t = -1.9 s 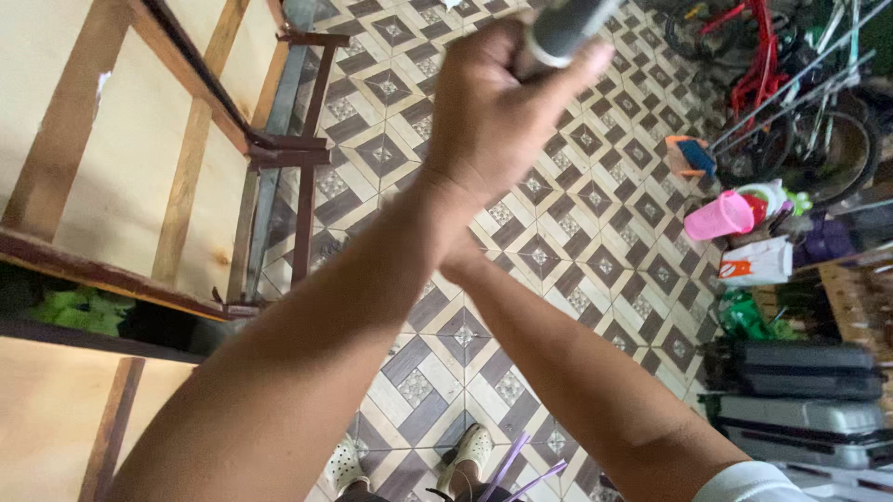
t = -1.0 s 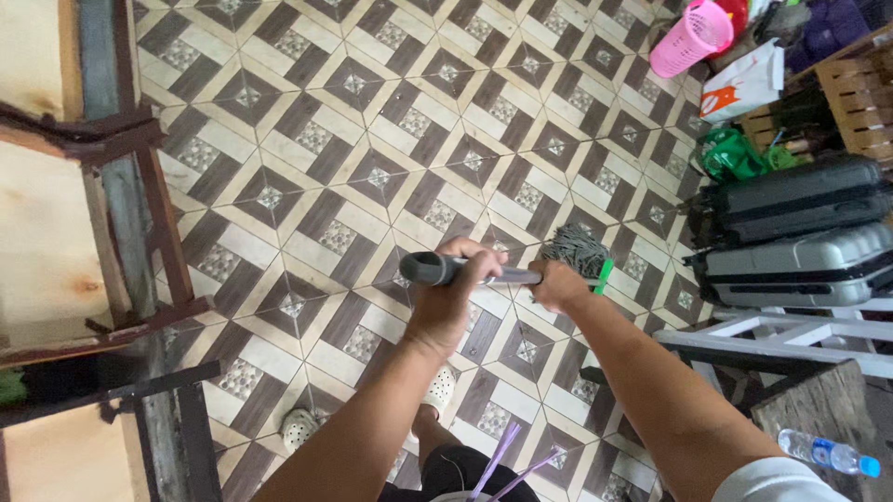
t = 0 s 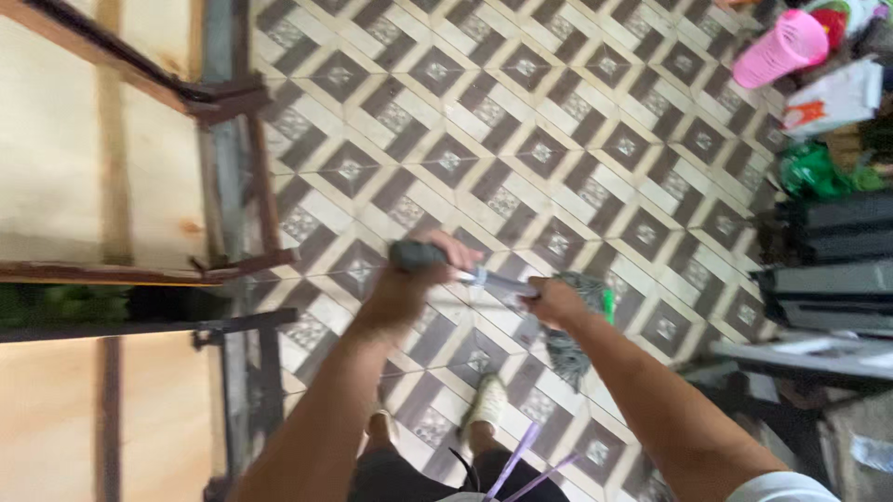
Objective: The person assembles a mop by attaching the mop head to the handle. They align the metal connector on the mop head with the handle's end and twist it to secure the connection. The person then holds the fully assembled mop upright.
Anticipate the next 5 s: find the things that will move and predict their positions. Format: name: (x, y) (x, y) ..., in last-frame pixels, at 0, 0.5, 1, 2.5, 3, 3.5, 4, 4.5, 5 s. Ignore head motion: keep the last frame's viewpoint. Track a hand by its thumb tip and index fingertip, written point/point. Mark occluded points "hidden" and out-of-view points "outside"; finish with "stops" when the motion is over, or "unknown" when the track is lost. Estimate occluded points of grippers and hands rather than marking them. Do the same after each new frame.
grey string mop with green clamp: (513, 289) (569, 307) (343, 297) (560, 321) (350, 282) (549, 293) (571, 294) (277, 299) (358, 273)
left hand: (453, 263)/(459, 262) (524, 272)/(531, 300) outside/(41, 322) (526, 326)/(532, 358) (85, 263)/(135, 294) (492, 299)/(506, 311) (525, 297)/(534, 303) outside (145, 233)/(187, 248)
right hand: (517, 300)/(521, 291) (563, 307)/(566, 305) (365, 288)/(367, 272) (528, 307)/(531, 300) (347, 277)/(354, 271) (539, 291)/(540, 280) (557, 291)/(560, 291) (297, 288)/(295, 278) (364, 272)/(368, 270)

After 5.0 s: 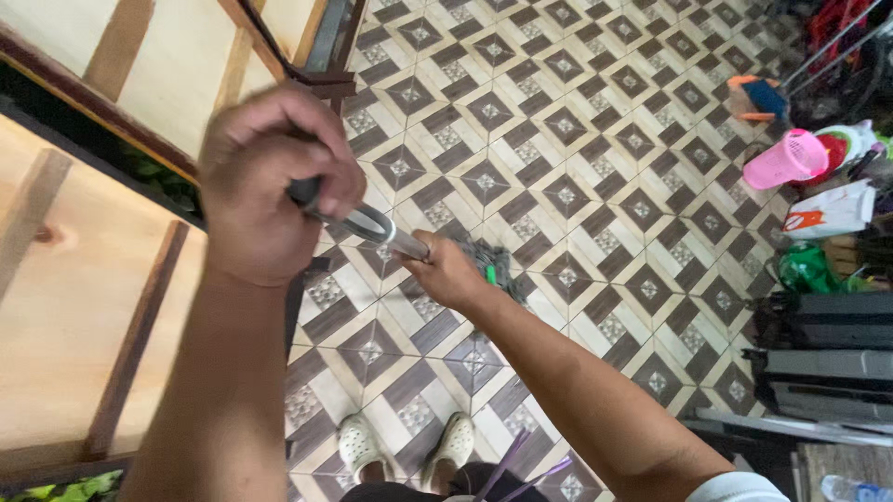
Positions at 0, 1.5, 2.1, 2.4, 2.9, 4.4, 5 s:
grey string mop with green clamp: (412, 247) (413, 174) (613, 272) (665, 295) (591, 199) (674, 159) (728, 237)
left hand: (311, 146)/(333, 164) (354, 64)/(380, 68) (592, 259)/(599, 261) (657, 280)/(665, 285) (602, 145)/(622, 152) (705, 113)/(724, 117) (737, 180)/(746, 184)
right hand: (403, 261)/(406, 262) (402, 208)/(395, 201) (597, 288)/(594, 278) (644, 304)/(644, 300) (549, 219)/(553, 215) (631, 181)/(629, 177) (691, 258)/(690, 257)

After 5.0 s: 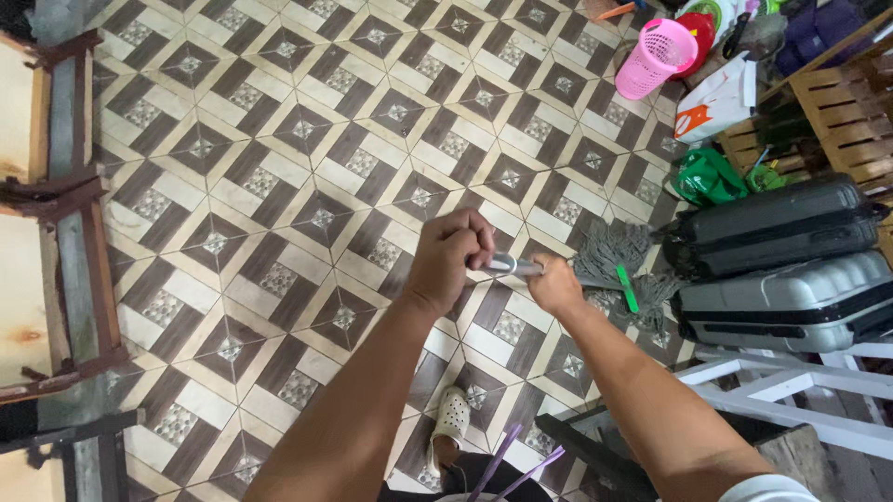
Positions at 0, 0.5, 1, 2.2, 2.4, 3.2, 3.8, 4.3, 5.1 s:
grey string mop with green clamp: (529, 268) (337, 231) (172, 237) (222, 238) (331, 246) (161, 251) (393, 252) (167, 256) (423, 256)
left hand: (476, 242)/(483, 248) (224, 235)/(244, 244) outside (71, 292)/(79, 290) (217, 271)/(223, 274) outside (313, 265)/(320, 269) (17, 332)/(32, 327) (348, 256)/(352, 261)
right hand: (527, 272)/(527, 269) (357, 225)/(358, 227) (221, 233)/(229, 226) (269, 231)/(272, 227) (359, 243)/(363, 240) (218, 235)/(226, 236) (411, 248)/(410, 241) (223, 241)/(209, 234) (437, 257)/(436, 246)

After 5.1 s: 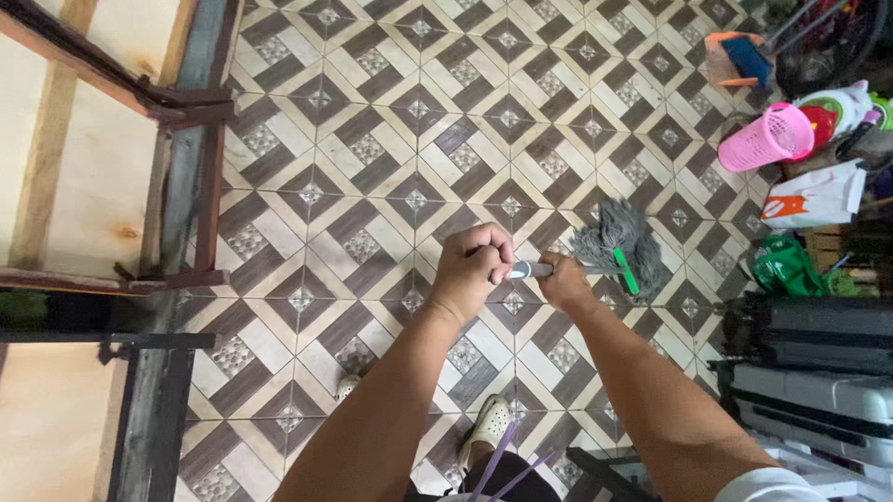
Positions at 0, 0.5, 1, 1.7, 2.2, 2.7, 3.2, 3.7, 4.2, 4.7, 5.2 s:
grey string mop with green clamp: (540, 269) (370, 208) (352, 184) (511, 136) (453, 41) (532, 128) (400, 45) (357, 38) (537, 147) (472, 51) (487, 67)
left hand: (494, 256)/(501, 262) (302, 259)/(320, 258) (291, 238)/(302, 237) (464, 74)/(470, 76) outside (489, 86)/(497, 87) (351, 23)/(366, 19) (286, 7)/outside (483, 88)/(490, 89) (437, 14)/(449, 11) (449, 23)/(460, 24)
right hand: (535, 271)/(534, 260) (380, 203)/(381, 197) (371, 200)/(369, 185) (512, 157)/(512, 155) (442, 65)/(431, 65) (527, 147)/(531, 146) (406, 76)/(404, 74) (372, 59)/(369, 58) (535, 172)/(536, 165) (471, 87)/(465, 83) (491, 103)/(488, 92)

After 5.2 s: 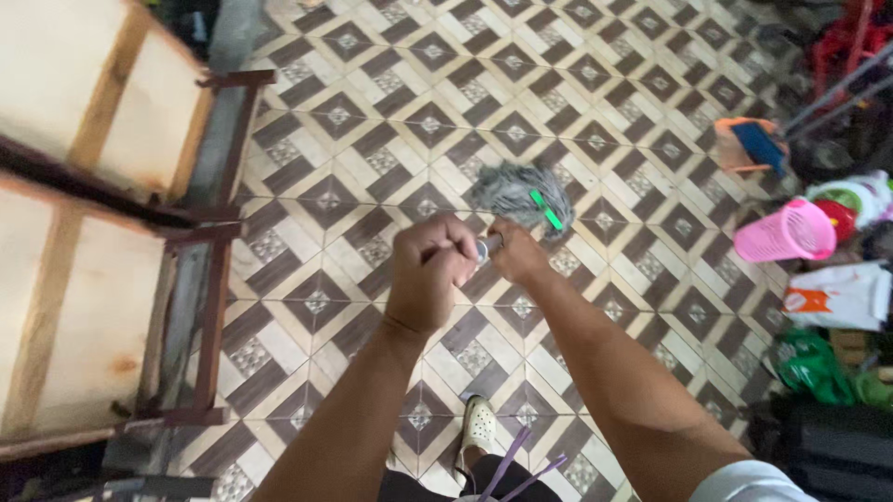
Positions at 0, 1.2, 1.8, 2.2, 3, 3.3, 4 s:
grey string mop with green clamp: (493, 244) (549, 189) (641, 238) (633, 142) (763, 171) (682, 144) (468, 60)
left hand: (458, 256)/(470, 261) (539, 164)/(556, 167) (636, 189)/(644, 193) (633, 87)/(648, 87) (775, 125)/(784, 125) (683, 69)/(691, 69) outside
right hand: (494, 248)/(491, 234) (534, 209)/(533, 200) (621, 268)/(626, 256) (607, 176)/(608, 170) (726, 202)/(734, 204) (655, 179)/(655, 178) (461, 107)/(464, 108)

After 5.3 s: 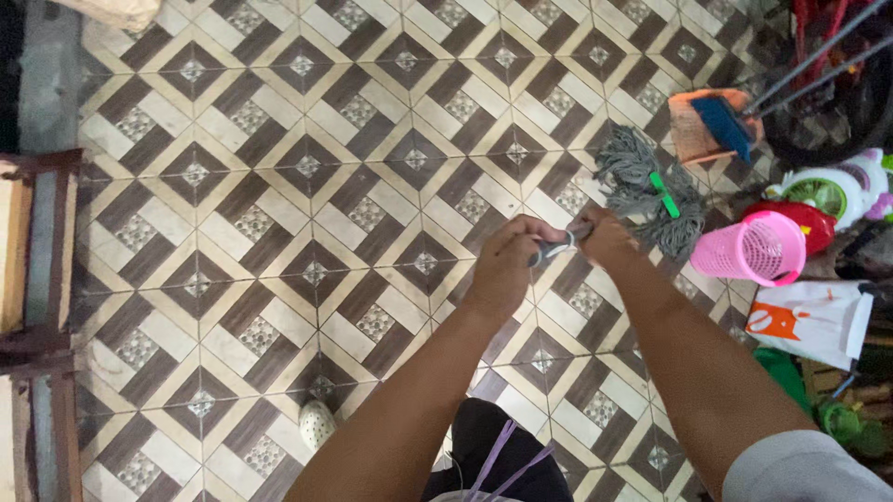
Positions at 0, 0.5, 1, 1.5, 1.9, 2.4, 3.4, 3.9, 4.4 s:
grey string mop with green clamp: (579, 233) (361, 277) (138, 319) (340, 245) (562, 229) (580, 222) (146, 278) (399, 239) (581, 250)
left hand: (533, 244)/(552, 239) (213, 292)/(211, 289) outside (139, 238)/(141, 229) (508, 229)/(520, 229) (545, 220)/(561, 215) outside (286, 235)/(306, 224) (543, 267)/(562, 261)
right hand: (577, 231)/(583, 222) (397, 256)/(402, 254) (221, 288)/(239, 281) (364, 242)/(374, 226) (549, 235)/(557, 216) (574, 233)/(571, 208) (201, 268)/(222, 251) (412, 241)/(424, 235) (582, 247)/(576, 242)

